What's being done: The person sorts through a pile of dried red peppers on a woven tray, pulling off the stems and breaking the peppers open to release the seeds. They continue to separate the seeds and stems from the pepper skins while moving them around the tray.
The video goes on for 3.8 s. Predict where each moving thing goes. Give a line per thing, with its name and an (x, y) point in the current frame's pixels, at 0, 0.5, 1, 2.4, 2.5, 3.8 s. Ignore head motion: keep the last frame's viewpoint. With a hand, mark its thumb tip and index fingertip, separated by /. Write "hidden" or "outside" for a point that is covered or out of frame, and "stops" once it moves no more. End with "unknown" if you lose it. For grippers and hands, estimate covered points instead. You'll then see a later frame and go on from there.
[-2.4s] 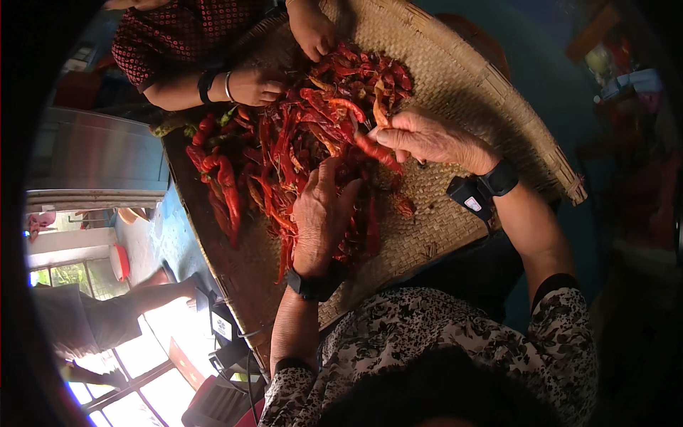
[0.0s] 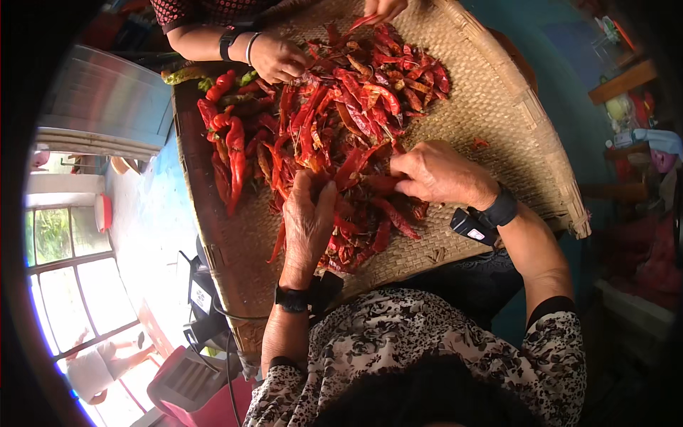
dried red pepper: (380, 184) (507, 34) hidden hidden hidden hidden
orange-red dried pepper: (314, 167) (303, 173) (359, 179) hidden hidden hidden
dried red pepper: hidden hidden hidden (476, 75) (495, 58) hidden
left hand: (331, 181)/(326, 182) (325, 182)/(326, 180) (375, 186)/(375, 185) (321, 157)/(311, 148) (320, 158)/(311, 150) (371, 184)/(363, 157)
right hand: (398, 184)/(409, 174) (505, 53)/(481, 51) (390, 172)/(393, 162) (480, 74)/(471, 68) (504, 64)/(493, 57) (416, 128)/(404, 117)

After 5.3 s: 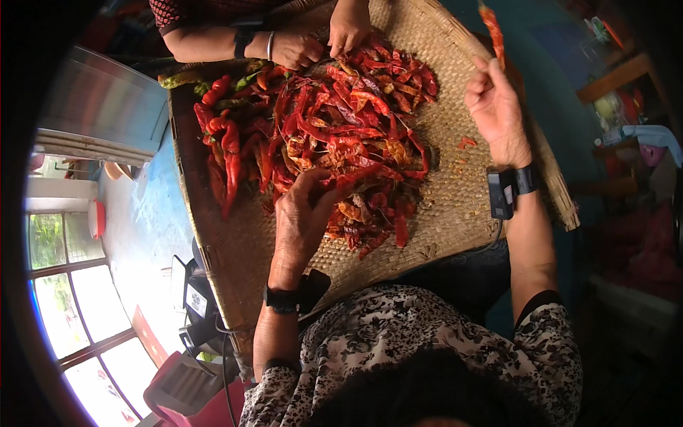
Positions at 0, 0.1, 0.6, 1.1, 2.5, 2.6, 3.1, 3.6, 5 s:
dried red pepper: hidden hidden hidden hidden hidden hidden (393, 148) (515, 53) hidden
left hand: (335, 190)/(328, 173) (342, 184)/(332, 164) (347, 195)/(343, 177) (362, 222)/(370, 186) (354, 169)/(356, 159) (371, 164)/(380, 153) (350, 152)/(349, 148) (359, 172)/(356, 168) (363, 158)/(367, 151)
right hand: (482, 60)/(466, 57) (433, 93)/(421, 80) (389, 180)/(382, 166) (465, 81)/(461, 74) (504, 60)/(481, 55) (458, 82)/(445, 80) (397, 157)/(411, 150) (503, 59)/(489, 55) (397, 145)/(392, 129)

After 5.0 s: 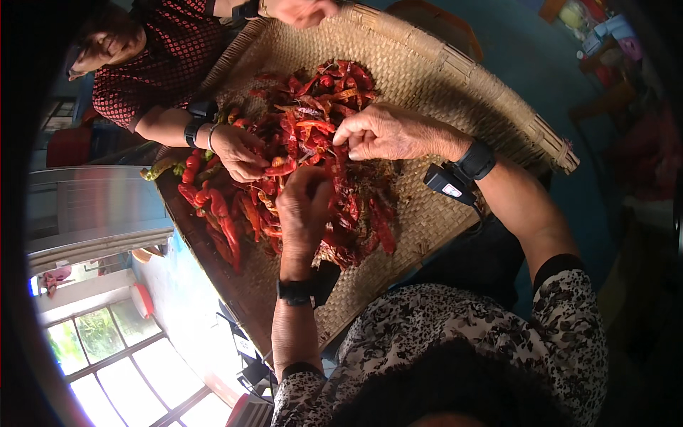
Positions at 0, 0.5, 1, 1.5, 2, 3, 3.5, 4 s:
large dried red pepper: (337, 171) (342, 113) hidden hidden hidden hidden hidden hidden
orange-red dried pepper: hidden hidden hidden (319, 188) (377, 35) hidden hidden hidden
left hand: (325, 180)/(325, 172) (313, 196)/(302, 183) (321, 208)/(312, 200) (331, 199)/(325, 193) (331, 239)/(311, 212) (324, 204)/(320, 196) (320, 207)/(318, 199) (303, 205)/(298, 195)
right hand: (346, 156)/(339, 141) (343, 124)/(347, 128) (337, 172)/(322, 159) (344, 204)/(344, 188) (385, 42)/(378, 53) (332, 215)/(313, 188) (338, 157)/(355, 154) (342, 134)/(327, 124)

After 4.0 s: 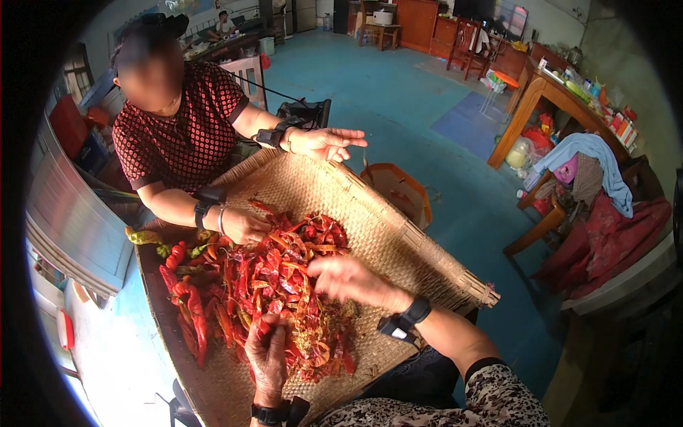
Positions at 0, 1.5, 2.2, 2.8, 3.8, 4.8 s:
left hand: (282, 326)/(280, 317) (286, 320)/(283, 310) (308, 330)/(303, 321) (306, 332)/(303, 327) (314, 349)/(311, 338) (310, 338)/(307, 330)
right hand: (328, 281)/(313, 268) (348, 247)/(345, 254) (326, 314)/(330, 311) (319, 311)/(308, 294) (319, 342)/(300, 323) (333, 283)/(323, 262)

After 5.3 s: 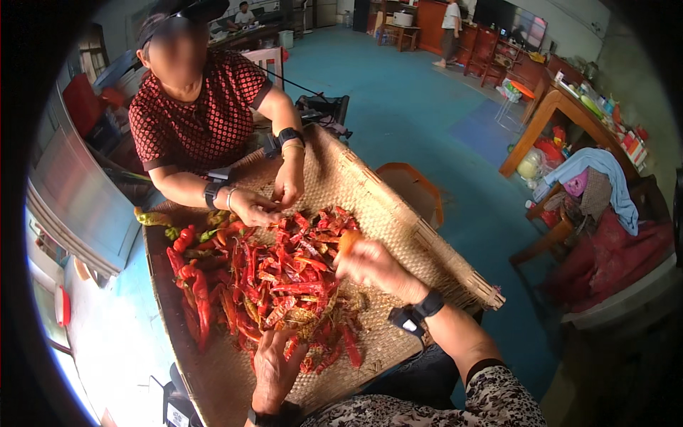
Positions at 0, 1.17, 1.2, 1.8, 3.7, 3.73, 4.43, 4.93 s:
left hand: (303, 347)/(292, 333) (312, 325)/(302, 316) (311, 326)/(298, 315) (280, 336)/(281, 330) (322, 325)/(311, 322) (321, 325)/(312, 322) (314, 317)/(314, 316) (300, 325)/(295, 318)
right hand: (343, 259)/(339, 260) (330, 320)/(342, 316) (332, 316)/(345, 315) (332, 281)/(325, 272) (321, 313)/(322, 299) (322, 313)/(323, 300) (331, 295)/(319, 275) (335, 290)/(338, 299)

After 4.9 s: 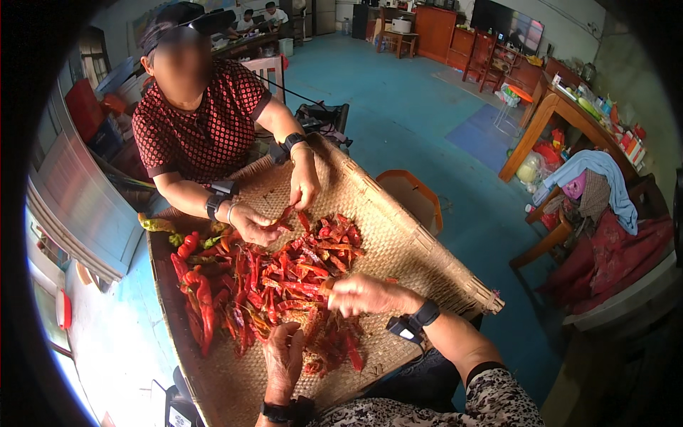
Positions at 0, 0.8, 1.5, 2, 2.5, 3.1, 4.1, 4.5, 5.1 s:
small orange dried pepper: hidden hidden (318, 325) (319, 327) (418, 189) hidden hidden hidden hidden
dried red pepper: hidden hidden hidden hidden hidden hidden (304, 268) (309, 298) (319, 306)
left hand: (300, 330)/(296, 324) (291, 336)/(287, 323) (308, 336)/(308, 328) (314, 335)/(308, 323) (306, 368)/(296, 350) (306, 343)/(301, 337) (295, 297)/(300, 285) (305, 307)/(299, 310) (307, 316)/(298, 319)
right hand: (335, 296)/(337, 304) (324, 326)/(314, 312) (327, 331)/(308, 316) (329, 326)/(331, 320) (390, 221)/(375, 218) (325, 329)/(316, 317) (327, 291)/(324, 278) (326, 308)/(316, 291) (333, 304)/(338, 299)

